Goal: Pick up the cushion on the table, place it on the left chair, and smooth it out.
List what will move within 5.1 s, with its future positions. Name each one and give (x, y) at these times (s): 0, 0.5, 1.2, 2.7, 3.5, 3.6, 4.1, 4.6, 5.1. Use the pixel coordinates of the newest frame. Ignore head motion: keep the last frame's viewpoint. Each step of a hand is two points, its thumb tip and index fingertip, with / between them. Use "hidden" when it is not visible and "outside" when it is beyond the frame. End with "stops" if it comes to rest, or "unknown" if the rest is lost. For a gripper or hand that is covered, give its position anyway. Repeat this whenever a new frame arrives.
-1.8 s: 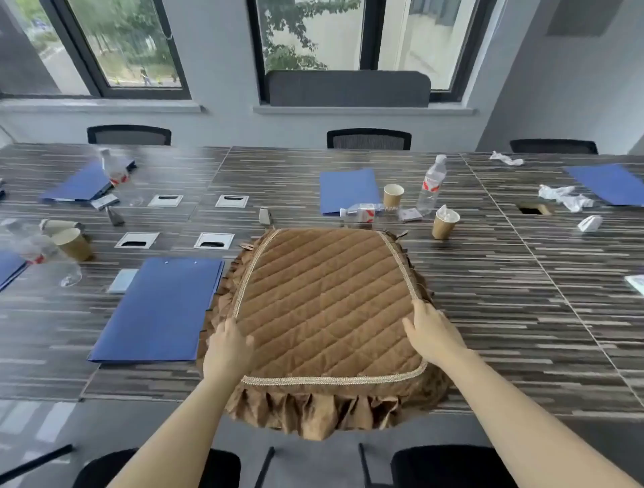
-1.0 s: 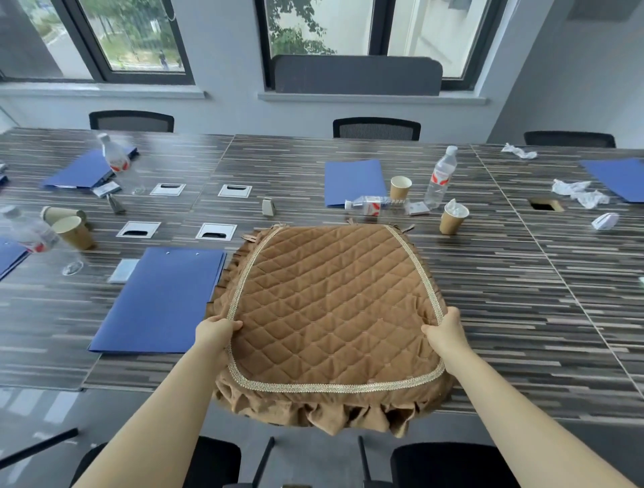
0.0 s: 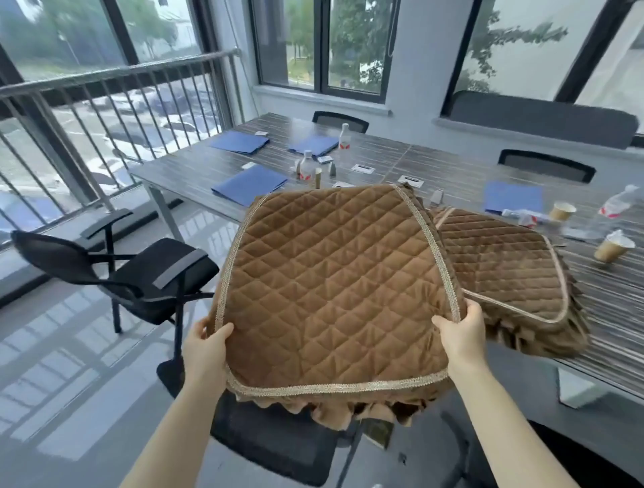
brown quilted ruffled cushion: (334, 290) (102, 386) outside (56, 171) (84, 155) (84, 157) (83, 169) (112, 167) (138, 215)
left hand: (231, 324)/(217, 314) outside outside outside/(1, 217) (58, 144)/(67, 134) (67, 154)/(81, 142) (81, 153)/(78, 153) (65, 131)/(84, 144) (103, 208)/(108, 204)
right hand: (436, 316)/(455, 300) (234, 369)/(254, 341) (78, 312)/(88, 295) (103, 160)/(107, 150) (102, 154)/(97, 148) (96, 145)/(93, 144) (114, 161)/(119, 158) (131, 192)/(158, 214) (159, 233)/(173, 236)

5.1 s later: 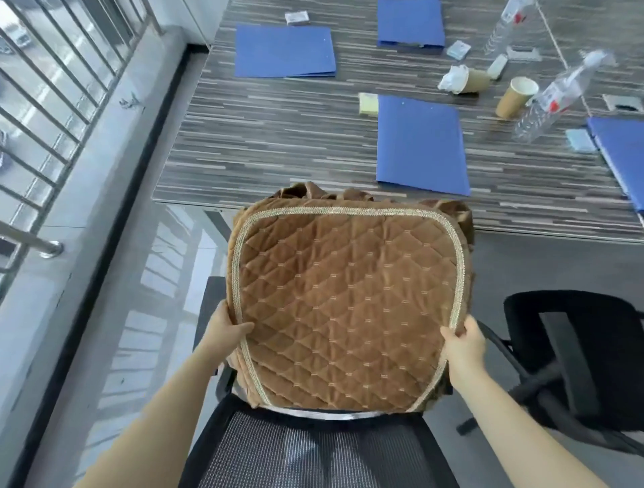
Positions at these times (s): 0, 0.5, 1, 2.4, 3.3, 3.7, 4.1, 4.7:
brown quilted ruffled cushion: (347, 307) (334, 287) (325, 314) (324, 325) (318, 322) stops
left hand: (252, 324)/(241, 307) (256, 312)/(250, 302) (258, 325)/(256, 320) (263, 312)/(252, 306) (274, 325)/(264, 300) (322, 330)/(321, 309) (305, 321)/(298, 299) (303, 318)/(300, 295)
right hand: (447, 330)/(460, 319) (407, 322)/(411, 321) (391, 331)/(395, 325) (383, 325)/(402, 316) (373, 315)/(377, 289) (325, 329)/(325, 305) (336, 329)/(343, 305) (344, 324)/(349, 300)

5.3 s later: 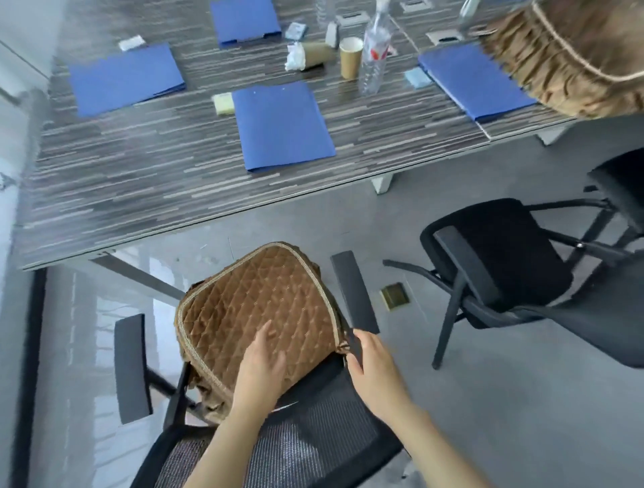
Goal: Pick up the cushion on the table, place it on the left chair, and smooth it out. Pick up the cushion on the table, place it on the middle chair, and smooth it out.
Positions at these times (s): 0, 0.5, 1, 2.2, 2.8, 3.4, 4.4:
brown quilted ruffled cushion: (589, 40) (589, 40) (589, 40) (589, 40) (591, 48) (569, 62) outside
left hand: (284, 349)/(272, 322) (600, 403)/(603, 381) outside outside outside/(613, 57) (604, 53)/(584, 65) outside
right hand: (349, 350)/(354, 325) outside outside outside outside outside outside

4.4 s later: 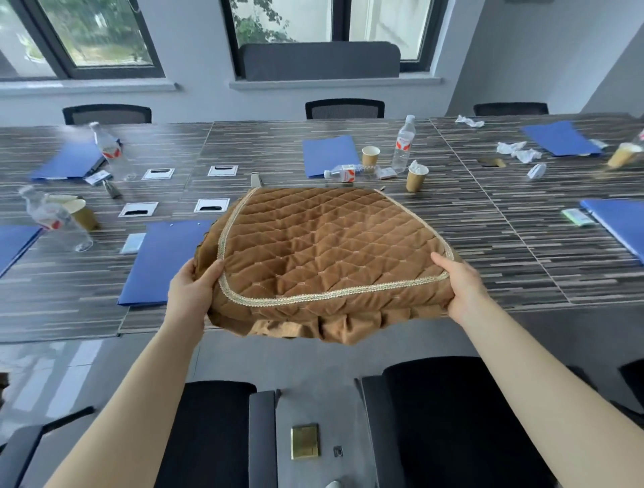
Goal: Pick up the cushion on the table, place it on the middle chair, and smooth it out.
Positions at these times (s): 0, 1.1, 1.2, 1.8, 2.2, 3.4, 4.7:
brown quilted ruffled cushion: (330, 252) (70, 428) (43, 441) outside outside outside (156, 449)
left hand: (223, 260)/(220, 257) outside outside outside outside outside (74, 479)/(64, 464)
right hand: (426, 256)/(431, 252) outside/(8, 421) outside outside outside (126, 411)/(136, 375) (219, 449)/(218, 452)

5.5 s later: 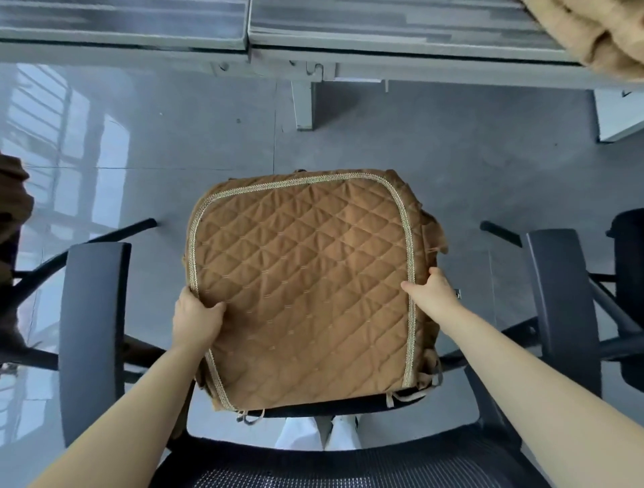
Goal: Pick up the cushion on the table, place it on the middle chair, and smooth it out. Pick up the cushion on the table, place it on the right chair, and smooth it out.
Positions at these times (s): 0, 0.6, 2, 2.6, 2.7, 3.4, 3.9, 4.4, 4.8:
brown quilted ruffled cushion: (307, 292) (324, 297) (321, 299) (300, 274) stops
brown quilted ruffled cushion: (599, 30) (599, 30) (599, 30) (599, 30) (599, 30) (599, 30) outside outside outside
left hand: (223, 304)/(200, 293) (228, 313)/(207, 284) (306, 295)/(303, 257) (631, 478)/(585, 376) outside unknown
right hand: (403, 281)/(430, 270) (424, 299)/(449, 273) (355, 289)/(364, 256) outside outside unknown

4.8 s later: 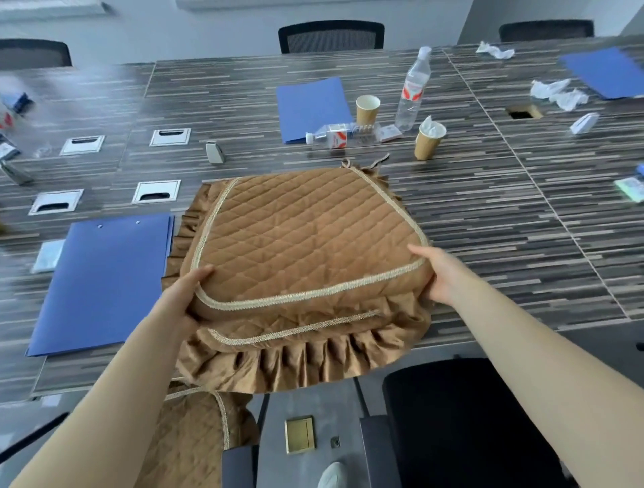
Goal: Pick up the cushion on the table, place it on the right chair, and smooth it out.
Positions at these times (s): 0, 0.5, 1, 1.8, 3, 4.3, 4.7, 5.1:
brown quilted ruffled cushion: (305, 239) (338, 246) (492, 487) outside outside (614, 421) (543, 399) (497, 424)
left hand: (217, 266)/(215, 272) (208, 276)/(213, 275) outside outside outside outside outside outside/(423, 477)
right hand: (402, 248)/(398, 250) (486, 246)/(473, 247) outside unknown

